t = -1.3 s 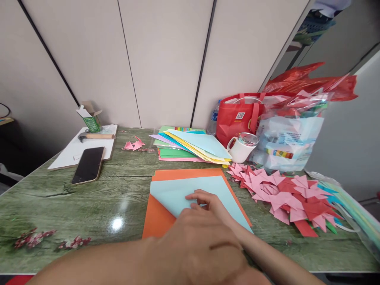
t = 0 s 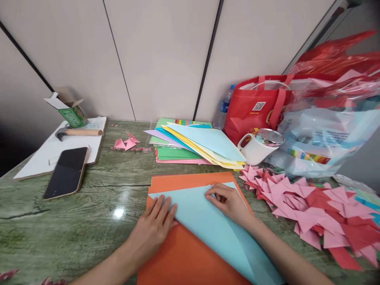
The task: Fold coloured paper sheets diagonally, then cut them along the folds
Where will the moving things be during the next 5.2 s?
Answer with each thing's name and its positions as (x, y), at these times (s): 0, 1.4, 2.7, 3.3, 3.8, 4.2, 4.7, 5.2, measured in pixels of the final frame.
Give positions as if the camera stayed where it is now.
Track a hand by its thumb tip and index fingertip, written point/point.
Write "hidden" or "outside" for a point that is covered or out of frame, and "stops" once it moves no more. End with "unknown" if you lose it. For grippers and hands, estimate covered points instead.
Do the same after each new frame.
light blue paper sheet: (211, 224) (204, 220) (204, 220) (204, 220) (204, 219) (204, 219) (210, 222) (213, 221)
left hand: (173, 220)/(177, 207) (173, 221)/(167, 201) (172, 222)/(168, 201) (173, 221)/(168, 201) (172, 220)/(168, 202) (172, 220)/(168, 202) (167, 221)/(166, 201) (169, 224)/(167, 198)
right hand: (208, 195)/(206, 198) (210, 196)/(204, 194) (210, 195)/(205, 192) stops

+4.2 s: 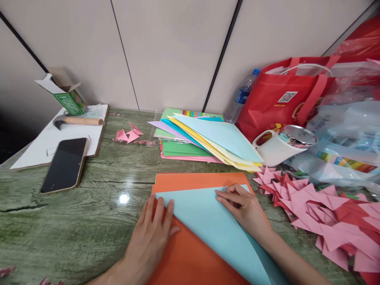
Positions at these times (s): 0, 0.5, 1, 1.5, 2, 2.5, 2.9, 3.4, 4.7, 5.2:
light blue paper sheet: (213, 226) (217, 225) (217, 218) (225, 220) (225, 223) (219, 219) (220, 217) (214, 216) (224, 216) (278, 120)
left hand: (177, 223)/(172, 202) (171, 222)/(170, 201) (173, 227)/(172, 199) (225, 258)/(225, 215) outside/(232, 236) outside outside (178, 244)/(183, 208) (151, 204)/(148, 180) (151, 203)/(154, 187)
right hand: (220, 198)/(214, 193) (219, 198)/(214, 195) (218, 201)/(213, 192) (218, 201)/(213, 191) (219, 199)/(214, 191) (221, 197)/(216, 193) (221, 197)/(216, 191) (221, 197)/(216, 193) (232, 273)/(213, 260) outside/(358, 134)

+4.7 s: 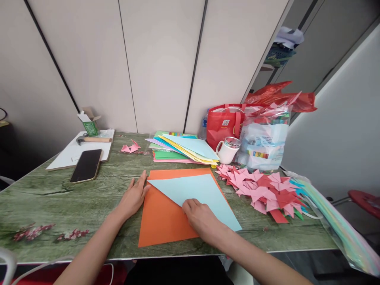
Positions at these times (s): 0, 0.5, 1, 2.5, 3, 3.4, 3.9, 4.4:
light blue paper sheet: (197, 195) (207, 130) (197, 140) (194, 145) stops
orange paper sheet: (168, 215) (168, 215) (168, 215) (189, 196) stops
left hand: (148, 185)/(146, 171) (148, 187)/(150, 179) (150, 189)/(153, 182) (159, 192)/(165, 182) (170, 196)/(175, 185) (167, 198)/(180, 191) (167, 201)/(178, 192) (168, 207)/(175, 191)
right hand: (198, 219)/(187, 213) (220, 134)/(212, 129) (196, 150)/(188, 148) (190, 185)/(186, 186) (195, 181)/(191, 180) (200, 181)/(196, 181) (198, 182)/(194, 181) (196, 183)/(193, 182)

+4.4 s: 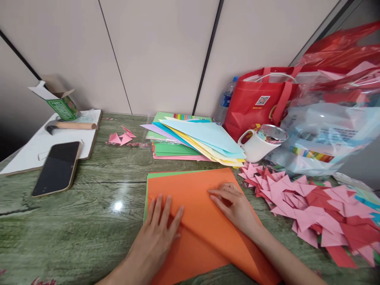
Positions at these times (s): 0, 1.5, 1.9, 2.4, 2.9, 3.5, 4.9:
orange paper sheet: (207, 215) (206, 215) (206, 215) (206, 215) (206, 215) (207, 216) (219, 218)
left hand: (172, 227)/(182, 207) (168, 234)/(176, 207) (167, 234)/(176, 206) (171, 232)/(176, 207) (169, 234)/(175, 207) (169, 234)/(175, 206) (221, 268)/(216, 211)

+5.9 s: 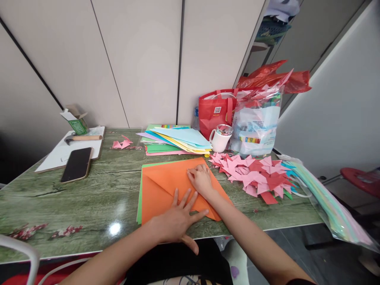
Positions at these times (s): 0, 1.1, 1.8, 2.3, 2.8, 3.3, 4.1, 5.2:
orange paper sheet: (185, 184) (185, 185) (184, 185) (183, 185) (188, 183) (209, 122) (185, 142) (185, 142)
orange paper sheet: (156, 202) (156, 202) (156, 202) (156, 202) (156, 202) (156, 202) (175, 186) (182, 178)
left hand: (202, 257)/(207, 210) (156, 193)/(149, 173) outside/(220, 222) (158, 170)/(157, 165) (150, 168)/(150, 164) (150, 170)/(149, 167) (149, 170)/(149, 169) (150, 182)/(158, 177)
right hand: (189, 172)/(188, 172) (189, 172)/(188, 172) (189, 172)/(188, 171) (188, 174)/(188, 170) (188, 210)/(178, 205) (202, 111)/(198, 111) (147, 239)/(148, 211) (182, 171)/(179, 172)

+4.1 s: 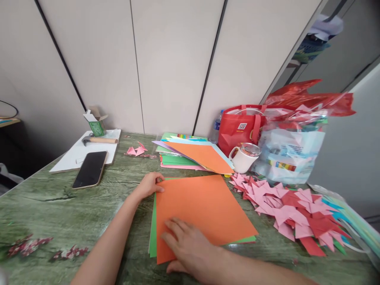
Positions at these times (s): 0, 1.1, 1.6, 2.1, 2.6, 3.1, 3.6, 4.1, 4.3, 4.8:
orange paper sheet: (198, 212) (205, 205) (206, 211) stops
left hand: (165, 184)/(163, 181) (168, 201)/(176, 196) (169, 208)/(178, 200) (172, 206)/(180, 198) (173, 207)/(180, 199) (171, 208)/(180, 199) stops
right hand: (162, 278)/(164, 237) (203, 191)/(199, 191) (205, 190)/(201, 190) (207, 187)/(200, 184) stops

